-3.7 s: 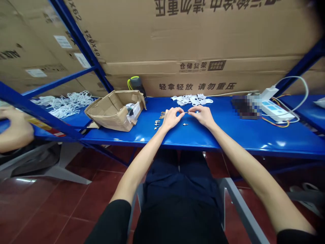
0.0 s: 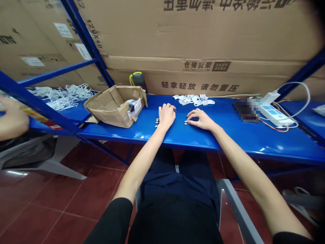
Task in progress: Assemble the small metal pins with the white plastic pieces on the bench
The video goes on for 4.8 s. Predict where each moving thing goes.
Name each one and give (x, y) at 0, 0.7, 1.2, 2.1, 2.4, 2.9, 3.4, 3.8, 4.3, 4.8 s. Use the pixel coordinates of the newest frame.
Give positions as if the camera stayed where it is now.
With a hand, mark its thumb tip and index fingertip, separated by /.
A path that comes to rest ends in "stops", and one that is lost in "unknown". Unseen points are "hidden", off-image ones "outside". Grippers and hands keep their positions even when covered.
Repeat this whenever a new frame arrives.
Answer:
small metal pin: hidden (175, 111) (182, 114) (187, 115) (188, 115) (187, 113) (187, 112) (187, 111) stops
small white plastic piece: hidden hidden (199, 111) (193, 114) (190, 113) stops
left hand: (172, 110)/(176, 110) (171, 111)/(173, 111) (177, 112)/(180, 113) (185, 115)/(184, 116) (187, 115)/(186, 116) (186, 112)/(185, 114) (186, 111)/(185, 113) (186, 111)/(186, 112) stops
right hand: (187, 121)/(187, 123) (188, 118)/(187, 120) (201, 109)/(198, 110) (193, 113)/(193, 115) (190, 114)/(189, 114) (190, 113)/(190, 113) stops

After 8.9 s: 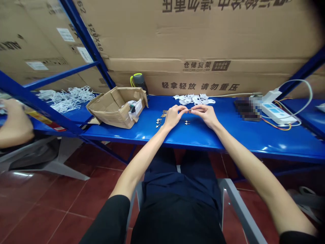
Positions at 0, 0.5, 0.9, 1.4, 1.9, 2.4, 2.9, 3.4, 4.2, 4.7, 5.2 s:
small metal pin: (189, 110) (191, 110) (190, 110) (190, 112) (189, 113) (190, 111) (189, 112) (189, 113) (187, 119) stops
small white plastic piece: (191, 110) (192, 110) (192, 111) (191, 111) (191, 111) (190, 111) (190, 112) (189, 113) (187, 119) stops
left hand: (187, 110)/(188, 112) (189, 109)/(189, 111) (188, 110)/(189, 112) (188, 111)/(188, 113) (188, 112)/(188, 115) (189, 111)/(190, 111) (187, 112)/(188, 113) (187, 112)/(188, 113) (174, 112)/(178, 111) (175, 111)/(178, 111) (181, 114)/(183, 110)
right hand: (191, 113)/(191, 110) (192, 111)/(192, 109) (192, 112)/(191, 110) (190, 113)/(190, 112) (189, 114)/(188, 113) (190, 112)/(190, 111) (190, 112)/(191, 113) (189, 113)/(189, 114) (189, 118)/(188, 120) (198, 110)/(197, 111) (200, 112)/(201, 113)

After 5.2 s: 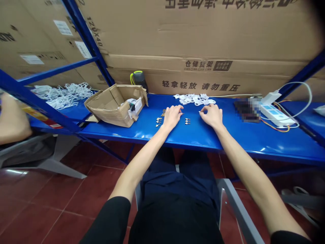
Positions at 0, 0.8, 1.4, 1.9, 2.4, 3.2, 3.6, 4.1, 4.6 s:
small metal pin: (182, 113) (185, 114) (188, 112) (188, 113) (188, 114) (189, 112) (187, 116) stops
small white plastic piece: (200, 113) (195, 111) (191, 112) (190, 112) (190, 113) (189, 112) (187, 116) stops
left hand: (181, 113)/(183, 110) (182, 113)/(182, 115) (186, 112)/(188, 114) (188, 113)/(188, 114) (187, 113)/(188, 116) (187, 113)/(188, 113) (184, 113)/(185, 114) (181, 119)/(183, 117) (185, 133)/(183, 122)
right hand: (200, 112)/(201, 113) (195, 112)/(193, 112) (191, 112)/(191, 112) (191, 113)/(191, 112) (192, 114)/(190, 114) (191, 112)/(190, 113) (190, 116)/(189, 117) (195, 115)/(192, 112) (196, 132)/(200, 122)

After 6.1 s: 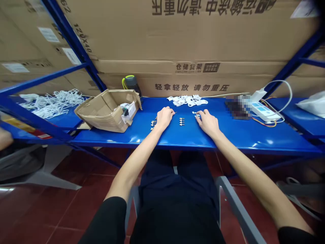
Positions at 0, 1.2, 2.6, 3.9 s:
left hand: (174, 112)/(174, 114) (178, 103)/(179, 105) (180, 111)/(180, 112) (182, 111)/(183, 112)
right hand: (197, 117)/(198, 115) (189, 113)/(186, 109) (184, 113)/(182, 110) (182, 112)/(182, 112)

